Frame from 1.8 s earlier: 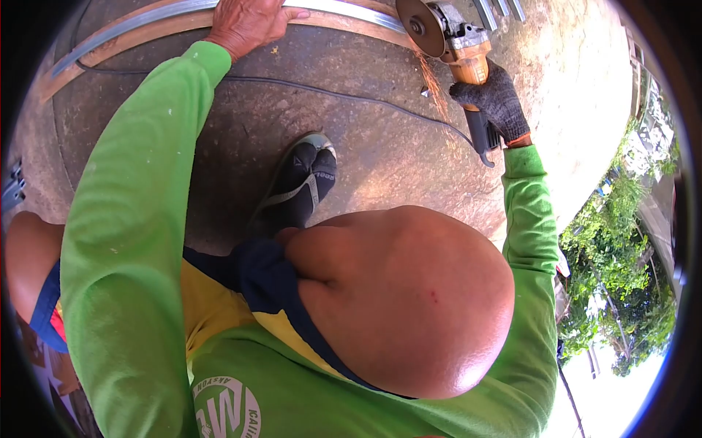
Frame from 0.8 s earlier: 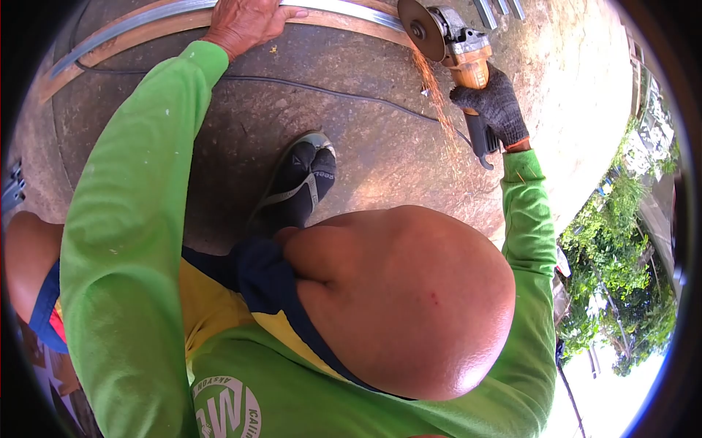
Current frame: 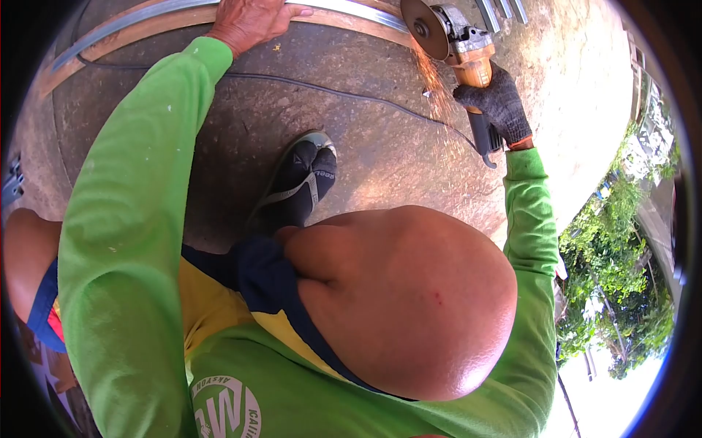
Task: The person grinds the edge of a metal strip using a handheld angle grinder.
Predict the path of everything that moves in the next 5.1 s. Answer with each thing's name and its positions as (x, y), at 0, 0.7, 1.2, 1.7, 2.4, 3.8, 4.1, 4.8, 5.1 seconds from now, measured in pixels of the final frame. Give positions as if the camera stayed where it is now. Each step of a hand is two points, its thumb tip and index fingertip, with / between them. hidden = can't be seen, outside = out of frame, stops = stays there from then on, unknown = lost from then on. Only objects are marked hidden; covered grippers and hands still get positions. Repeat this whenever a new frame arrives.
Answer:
orange and black angle grinder: (471, 66) (471, 67) (470, 66) (471, 71) (470, 68) (480, 68) (514, 72) (554, 76) (635, 149)
long silver metal strip: (236, 1) (236, 2) (236, 3) (236, 1) (237, 0) (230, 1) (203, 1) stops
left hand: (287, 3)/outside (294, 3)/outside (293, 3)/outside (287, 2)/outside (287, 1)/outside (304, 7)/outside unknown
right hand: (455, 91)/(463, 71) (454, 93)/(463, 72) (451, 93)/(461, 72) (456, 95)/(462, 76) (453, 92)/(461, 76) (460, 92)/(464, 79) (491, 90)/(492, 84) (534, 89)/(537, 79) (618, 150)/(613, 129)

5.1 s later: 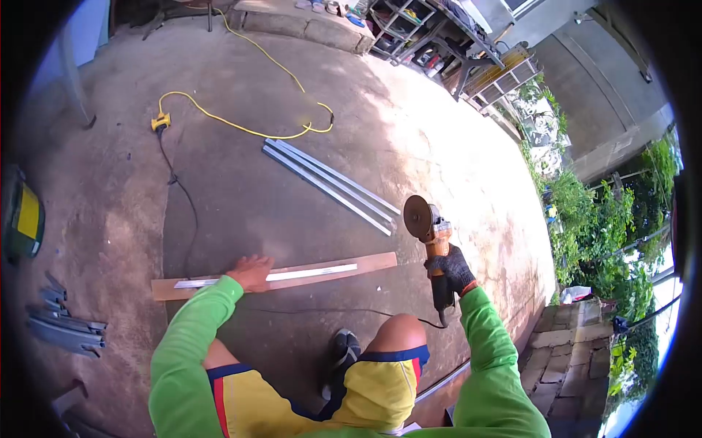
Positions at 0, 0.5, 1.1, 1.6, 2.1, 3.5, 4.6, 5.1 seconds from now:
orange and black angle grinder: (437, 250) (478, 256) (401, 267) (393, 268) stops
long silver metal strip: (270, 277) (275, 276) (280, 274) stops
left hand: (270, 288)/(269, 262) (282, 290)/(286, 268) (323, 272)/(318, 263) (322, 273)/(317, 266) stops
right hand: (426, 261)/(429, 252) (475, 259)/(468, 253) (399, 282)/(396, 270) (393, 284)/(390, 272) stops

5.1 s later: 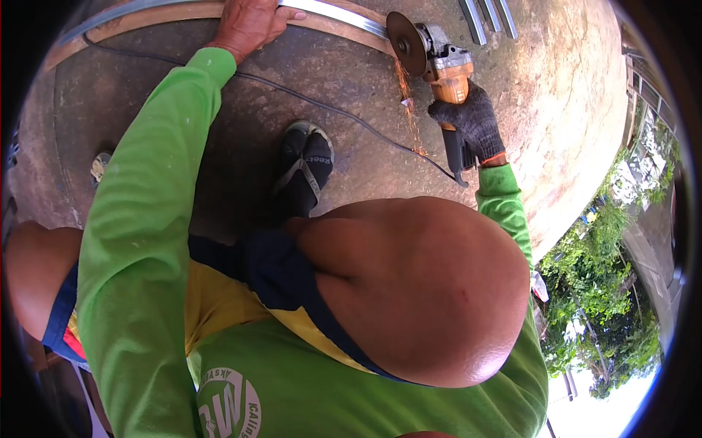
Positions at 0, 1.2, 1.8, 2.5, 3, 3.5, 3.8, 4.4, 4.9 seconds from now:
orange and black angle grinder: (450, 83) (450, 82) (448, 79) (502, 147) (483, 160) (485, 159) (483, 159) (486, 146) (494, 118)
long silver metal strip: (219, 0) (220, 5) outside outside (235, 2) outside (243, 2) (297, 60) (288, 92)
left hand: (292, 4)/outside (291, 4)/outside (288, 8)/outside (292, 15)/outside (294, 17)/outside (307, 6)/outside (307, 14)/outside (364, 46)/(365, 25) (316, 75)/(307, 53)
right hand: (430, 110)/(440, 88) (429, 106)/(438, 85) (430, 105)/(439, 84) (485, 151)/(485, 143) (470, 165)/(465, 156) (472, 165)/(466, 156) (473, 164)/(466, 155) (472, 151)/(464, 144) (478, 122)/(476, 115)

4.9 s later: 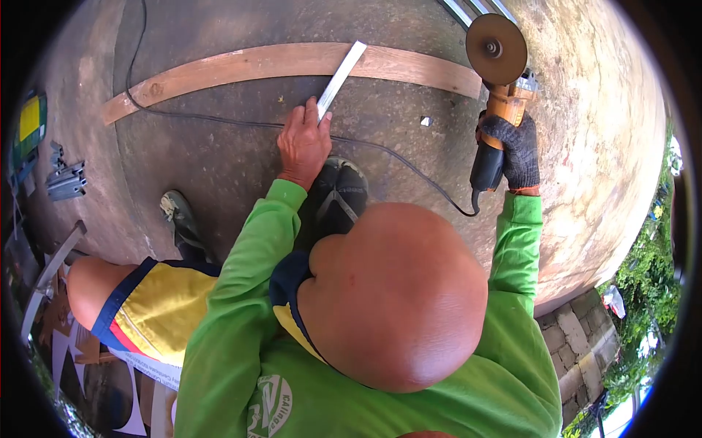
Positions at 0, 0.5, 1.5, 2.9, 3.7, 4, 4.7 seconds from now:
orange and black angle grinder: (503, 111) (483, 103) (497, 169) (427, 101) stops
left hand: (328, 113)/(315, 95) (341, 109)/(331, 93) stops
right hand: (486, 119)/(487, 113) (462, 118)/(467, 112) (464, 181)/(478, 169) (405, 119)/(420, 109) stops

